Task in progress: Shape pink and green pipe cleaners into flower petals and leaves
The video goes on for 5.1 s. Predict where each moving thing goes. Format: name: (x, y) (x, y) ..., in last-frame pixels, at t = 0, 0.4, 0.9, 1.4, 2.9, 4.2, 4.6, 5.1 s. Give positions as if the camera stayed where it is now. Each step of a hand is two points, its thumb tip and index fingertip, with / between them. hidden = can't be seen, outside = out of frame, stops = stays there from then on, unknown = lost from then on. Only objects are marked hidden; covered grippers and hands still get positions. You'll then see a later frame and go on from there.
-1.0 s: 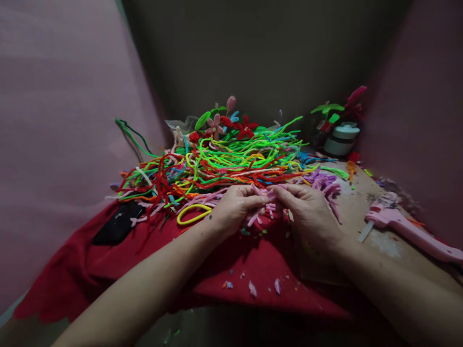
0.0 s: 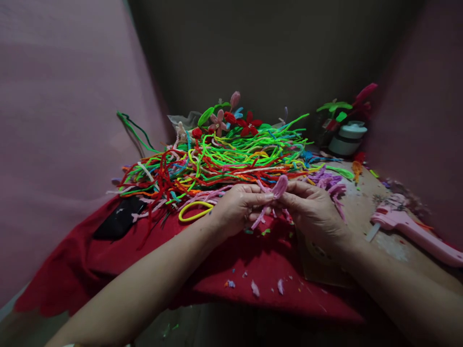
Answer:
left hand: (277, 200)/(276, 201) (278, 199)/(277, 203) (280, 200)/(280, 204) (280, 195)/(278, 200) (280, 201)/(278, 212) (281, 198)/(276, 206) (279, 195)/(272, 204) (274, 206)/(275, 210)

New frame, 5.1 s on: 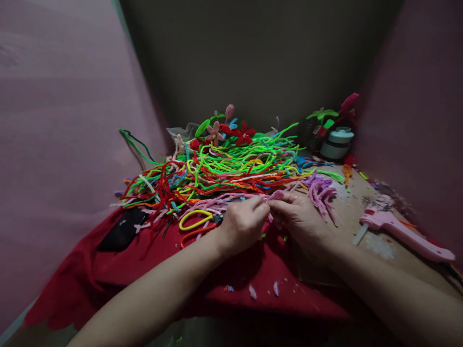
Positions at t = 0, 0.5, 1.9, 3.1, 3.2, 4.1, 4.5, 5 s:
pink pipe cleaner petal: (274, 197) (274, 199) (275, 197) (315, 191) (316, 192) hidden hidden hidden
pink pipe cleaner: hidden hidden hidden hidden hidden hidden (235, 196) (248, 151)
left hand: (268, 213)/(269, 216) (271, 207)/(265, 213) (261, 211)/(261, 217) (316, 196)/(314, 199) (320, 195)/(315, 198) (230, 193)/(228, 195) (229, 193)/(226, 198) (223, 168)/(223, 170)
right hand: (269, 203)/(271, 210) (272, 201)/(270, 209) (270, 200)/(272, 207) (263, 259)/(272, 258) (263, 258)/(272, 258) (257, 261)/(268, 265) (257, 261)/(267, 265) (253, 248)/(258, 253)

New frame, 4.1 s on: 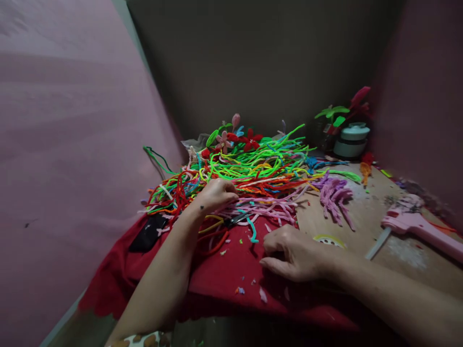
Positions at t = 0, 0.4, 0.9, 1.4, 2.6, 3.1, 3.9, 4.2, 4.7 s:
pink pipe cleaner: hidden (244, 200) (252, 158) (276, 194) (273, 191) (280, 205) (271, 187) (279, 184) (263, 181)
left hand: (239, 198)/(238, 199) (238, 198)/(236, 203) (230, 175)/(230, 177) (266, 200)/(264, 205) (230, 180)/(228, 184) (248, 182)/(250, 179) (221, 168)/(219, 170) (246, 176)/(251, 173) (255, 182)/(258, 181)
right hand: (267, 264)/(278, 269) (267, 264)/(277, 269) (262, 251)/(268, 256) (291, 184)/(276, 182) (331, 155)/(314, 158) (331, 159)/(316, 160) (327, 163)/(332, 159) (325, 164)/(329, 162) (292, 188)/(289, 174)

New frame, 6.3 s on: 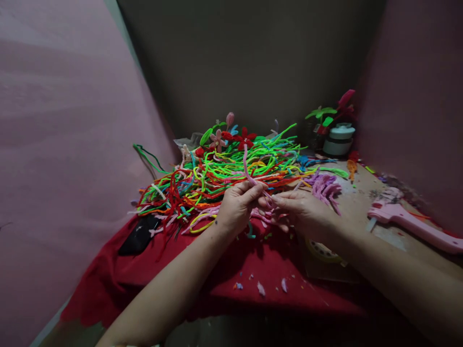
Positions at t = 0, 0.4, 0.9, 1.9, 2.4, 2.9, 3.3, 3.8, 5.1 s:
pink pipe cleaner: (260, 190) (260, 190) (261, 191) (259, 192) (264, 200) (265, 196) (268, 199) (268, 202) (266, 198)
left hand: (264, 187)/(268, 189) (266, 188)/(269, 189) (266, 188)/(268, 193) (270, 192)/(267, 199) (267, 190)/(265, 200) (269, 198)/(270, 200) (269, 209)/(267, 212) (269, 201)/(266, 208) (265, 201)/(265, 207)
right hand: (270, 200)/(267, 210) (269, 201)/(269, 210) (273, 198)/(270, 200) (267, 204)/(267, 212) (268, 203)/(268, 215) (270, 203)/(272, 213) (268, 211)/(280, 222) (276, 208)/(275, 217) (270, 204)/(272, 216)

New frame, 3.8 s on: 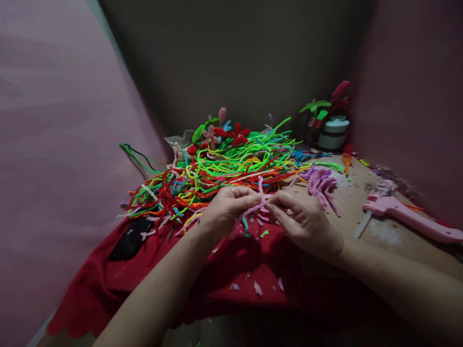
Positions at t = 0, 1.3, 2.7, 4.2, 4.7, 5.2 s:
left hand: (264, 200)/(260, 206) (259, 199)/(259, 205) (256, 198)/(257, 207) (252, 183)/(247, 193) (259, 189)/(254, 202) (264, 194)/(262, 204)
right hand: (271, 206)/(270, 216) (264, 202)/(267, 215) (261, 202)/(264, 213) (257, 203)/(257, 220) (263, 206)/(254, 216) (263, 209)/(264, 220)

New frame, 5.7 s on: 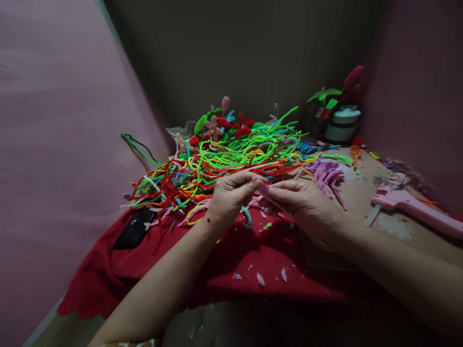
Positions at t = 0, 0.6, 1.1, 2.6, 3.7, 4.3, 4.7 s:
pink pipe cleaner: (265, 191) (271, 191) (264, 194) (265, 203) stops
yellow and red handled scissors: (200, 216) (200, 216) (200, 216) (217, 219) (224, 218) (224, 221) (225, 222)
left hand: (264, 182)/(267, 183) (267, 198)/(271, 192) (224, 201)/(223, 203) (203, 225)/(202, 225) (215, 225)/(211, 224) (213, 228)/(213, 226) (217, 231)/(214, 228)
right hand: (270, 190)/(265, 195) (274, 189)/(272, 191) (277, 194)/(271, 198) (271, 205)/(267, 208) (271, 206)/(267, 207) stops

